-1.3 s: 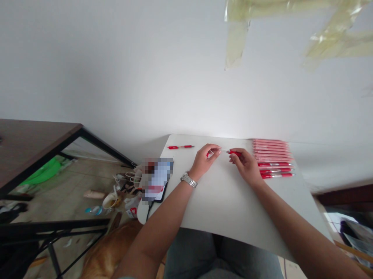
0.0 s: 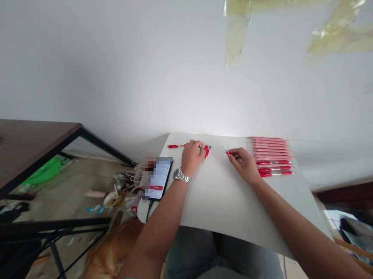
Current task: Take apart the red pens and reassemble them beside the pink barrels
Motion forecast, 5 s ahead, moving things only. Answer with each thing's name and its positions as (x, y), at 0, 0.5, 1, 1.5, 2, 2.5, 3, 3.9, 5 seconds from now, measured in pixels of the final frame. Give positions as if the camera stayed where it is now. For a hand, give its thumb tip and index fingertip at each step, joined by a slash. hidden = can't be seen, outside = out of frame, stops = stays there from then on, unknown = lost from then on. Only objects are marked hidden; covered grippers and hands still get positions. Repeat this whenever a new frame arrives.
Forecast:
left hand: (202, 148)/(205, 147) (203, 148)/(205, 147) (215, 155)/(217, 153) (215, 150)/(218, 150) (215, 148)/(216, 149) (217, 150)/(219, 149) (209, 144)/(211, 143) (202, 149)/(202, 149) (200, 150)/(201, 149)

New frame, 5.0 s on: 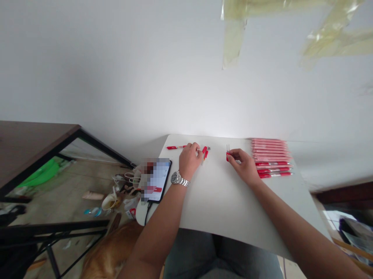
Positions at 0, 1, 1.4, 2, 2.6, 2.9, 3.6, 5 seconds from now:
thin red ink refill: hidden hidden (203, 150) (204, 151) (208, 142) (204, 141) (202, 141) (215, 149)
left hand: (199, 151)/(200, 151) (203, 159)/(201, 160) (201, 160)/(200, 161) (203, 159)/(202, 161) (209, 150)/(208, 153) (209, 147)/(206, 149) (209, 144)/(208, 144) (217, 150)/(218, 149)

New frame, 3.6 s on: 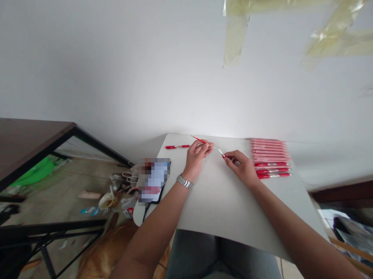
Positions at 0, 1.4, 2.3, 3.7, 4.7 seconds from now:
thin red ink refill: (202, 141) (214, 149) (194, 142) hidden hidden
left hand: (209, 144)/(208, 144) (216, 150)/(217, 148) (195, 144)/(197, 142) (208, 154)/(210, 152) (213, 148)/(212, 148)

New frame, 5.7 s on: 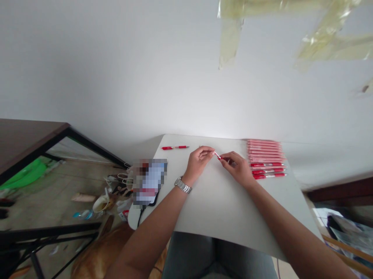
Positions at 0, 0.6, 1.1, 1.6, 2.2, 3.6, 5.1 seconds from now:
thin red ink refill: hidden (198, 151) (198, 151) (194, 151) (198, 144) (209, 148) (227, 146)
left hand: (215, 153)/(215, 152) (195, 149)/(196, 147) (195, 155)/(194, 153) (190, 155)/(191, 155) (197, 147)/(198, 148) (214, 153)/(213, 151) (199, 151)/(199, 149)

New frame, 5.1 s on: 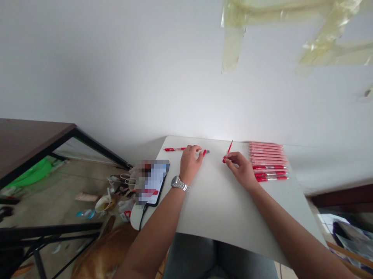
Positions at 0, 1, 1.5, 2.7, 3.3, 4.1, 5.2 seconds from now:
thin red ink refill: (230, 148) (228, 147) (228, 147) (228, 146) (217, 152) (215, 154) (218, 154)
red rubber pen grip: (204, 153) (205, 152) (204, 153) (203, 150) (200, 142) (202, 144) (214, 151)
left hand: (201, 152)/(202, 150) (208, 154)/(208, 150) (207, 154)/(207, 150) (202, 152)/(202, 151) (202, 144)/(202, 142) (203, 144)/(202, 144) (216, 153)/(215, 152)

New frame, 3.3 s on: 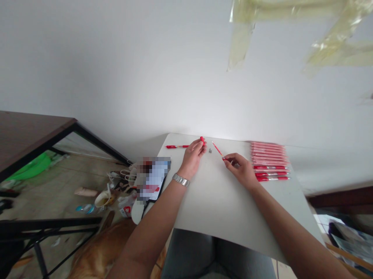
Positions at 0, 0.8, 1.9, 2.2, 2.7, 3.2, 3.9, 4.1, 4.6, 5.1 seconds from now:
red rubber pen grip: (202, 140) (204, 142) (216, 149) (212, 146) (208, 143) (198, 140) (197, 148) (198, 151) hidden hidden
left hand: (204, 142)/(203, 140) (205, 143)/(204, 143) (218, 152)/(216, 150) (213, 148)/(212, 147) (209, 145)/(207, 144) (199, 143)/(198, 142) (198, 148)/(196, 148) (201, 151)/(200, 151) stops

